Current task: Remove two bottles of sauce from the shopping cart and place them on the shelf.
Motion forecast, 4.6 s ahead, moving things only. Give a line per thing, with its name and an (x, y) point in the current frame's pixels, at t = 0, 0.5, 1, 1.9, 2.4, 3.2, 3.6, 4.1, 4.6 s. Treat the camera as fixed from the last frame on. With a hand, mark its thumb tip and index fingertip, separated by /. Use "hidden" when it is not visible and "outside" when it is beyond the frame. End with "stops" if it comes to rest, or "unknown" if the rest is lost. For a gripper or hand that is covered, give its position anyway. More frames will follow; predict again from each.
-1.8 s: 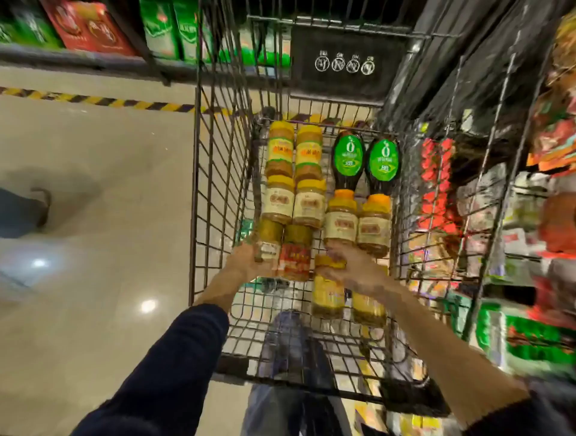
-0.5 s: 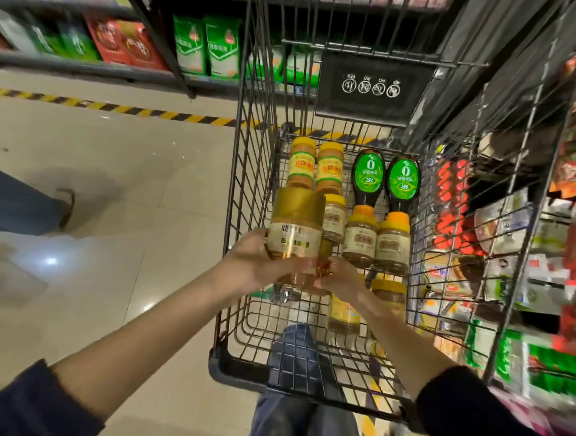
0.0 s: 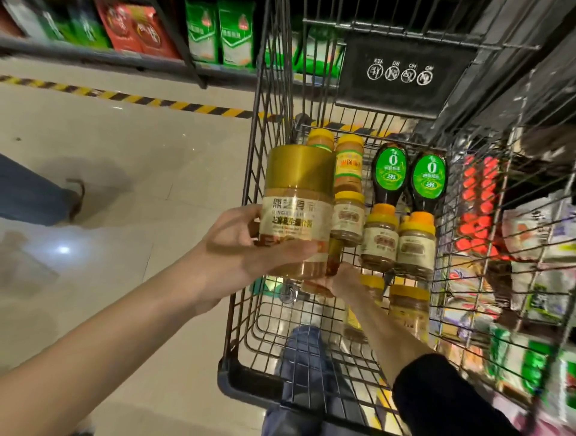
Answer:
gold-lidded sauce jar with cream label: (296, 212) (280, 218) hidden hidden hidden hidden hidden hidden hidden
gold-lidded sauce jar with red label: (328, 268) (321, 269) (533, 283) hidden hidden hidden hidden hidden hidden
left hand: (320, 250)/(324, 215) (302, 258)/(294, 217) unknown
right hand: (308, 279)/(320, 274) (302, 281)/(311, 276) (460, 324)/(468, 252) unknown

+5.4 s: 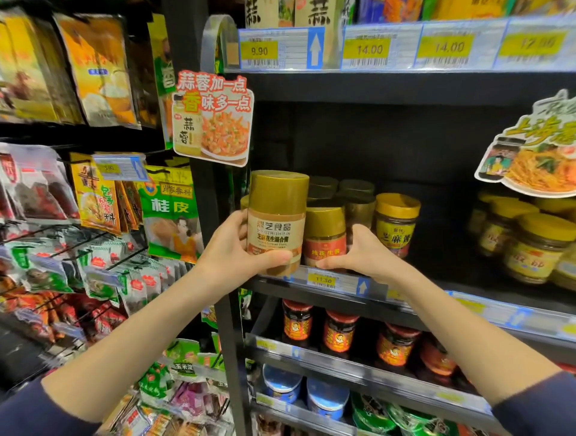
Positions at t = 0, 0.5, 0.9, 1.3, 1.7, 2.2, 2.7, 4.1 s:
gold-lidded sauce jar with cream label: (275, 223) (266, 225) (276, 227) (326, 225) (352, 230) (368, 220) (365, 247) (352, 244)
gold-lidded sauce jar with red label: (325, 237) (316, 238) (311, 239) stops
left hand: (292, 257)/(270, 211) (282, 259)/(261, 216) (291, 260)/(272, 216) (340, 258)/(322, 215) (365, 264)/(342, 216) (309, 288)/(305, 236) (290, 302)/(292, 252) (284, 323)/(285, 263)
right hand: (310, 268)/(328, 237) (306, 262)/(325, 234) (314, 245)/(327, 227) (357, 196)/(345, 173) (357, 203)/(349, 178) (367, 196)/(370, 166) (362, 235)/(367, 204) (367, 268)/(385, 218)

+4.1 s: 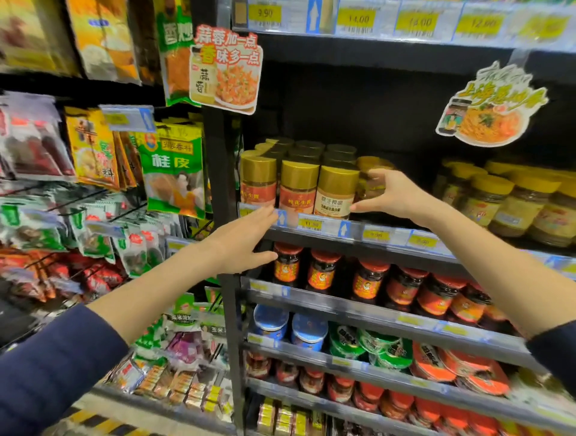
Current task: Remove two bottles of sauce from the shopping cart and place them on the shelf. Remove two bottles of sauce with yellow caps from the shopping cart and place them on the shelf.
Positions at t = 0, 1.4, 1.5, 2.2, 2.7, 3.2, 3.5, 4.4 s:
yellow-capped sauce jar with yellow label: hidden (8, 434) (8, 434) (8, 434) (8, 434) (8, 432) (11, 434) outside
left hand: (280, 252)/(280, 206) outside outside outside outside outside outside outside
right hand: (348, 209)/(364, 172) outside outside outside outside outside outside outside/(23, 423)

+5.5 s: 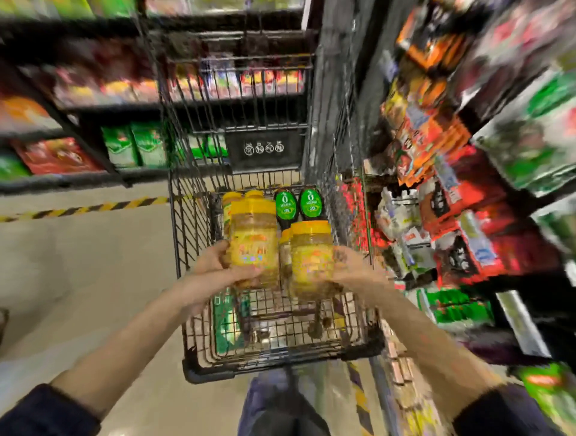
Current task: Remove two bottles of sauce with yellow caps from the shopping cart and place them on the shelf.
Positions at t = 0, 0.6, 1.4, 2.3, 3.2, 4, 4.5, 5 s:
yellow-capped sauce jar with yellow label: (253, 244) (445, 99) hidden hidden hidden hidden hidden hidden
yellow-capped sauce jar with yellow label: (312, 259) outside hidden hidden hidden hidden hidden hidden
left hand: (268, 276)/(250, 246) (410, 242)/(423, 105) unknown
right hand: (310, 276)/(319, 259) outside unknown

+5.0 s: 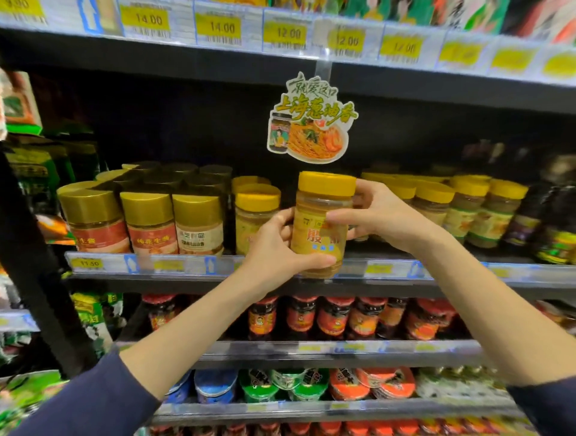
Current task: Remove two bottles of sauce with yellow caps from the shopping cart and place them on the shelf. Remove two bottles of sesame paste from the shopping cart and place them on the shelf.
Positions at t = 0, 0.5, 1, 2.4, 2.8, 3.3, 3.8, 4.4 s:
yellow-capped sauce jar with yellow label: (321, 225) (332, 204) (309, 218) (304, 220) (304, 220) hidden hidden hidden
left hand: (332, 261)/(305, 210) (331, 250)/(302, 194) (252, 300)/(245, 257) (240, 304)/(233, 251) outside/(99, 359) outside unknown
right hand: (323, 214)/(319, 192) (334, 200)/(331, 170) (306, 218)/(309, 192) (328, 234)/(330, 218) (248, 380)/(251, 311) outside outside outside

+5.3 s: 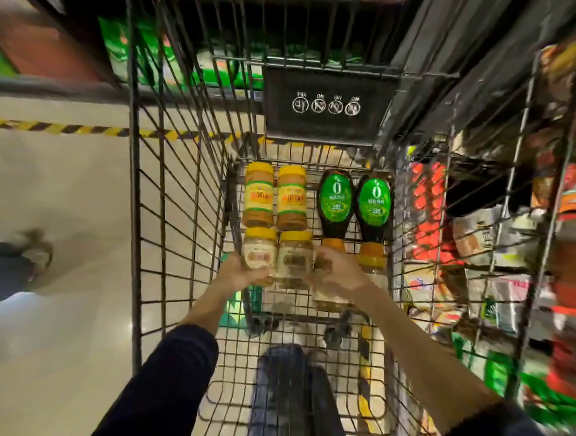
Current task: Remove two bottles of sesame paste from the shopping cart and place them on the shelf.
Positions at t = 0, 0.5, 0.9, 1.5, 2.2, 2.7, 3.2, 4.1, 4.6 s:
sesame paste jar with yellow lid and cream label: (259, 255) (254, 257) (237, 266) (219, 281) (165, 336) hidden hidden hidden hidden
sesame paste jar with yellow lid and cream label: (294, 259) (294, 259) (295, 258) (288, 257) (310, 237) hidden hidden hidden hidden
left hand: (273, 274)/(266, 258) (271, 274)/(262, 266) (261, 289)/(252, 279) (239, 309)/(240, 287) outside/(195, 311) unknown
right hand: (307, 278)/(310, 254) (306, 272)/(307, 253) (279, 271)/(296, 271) (271, 271)/(288, 256) (313, 292)/(323, 235) unknown

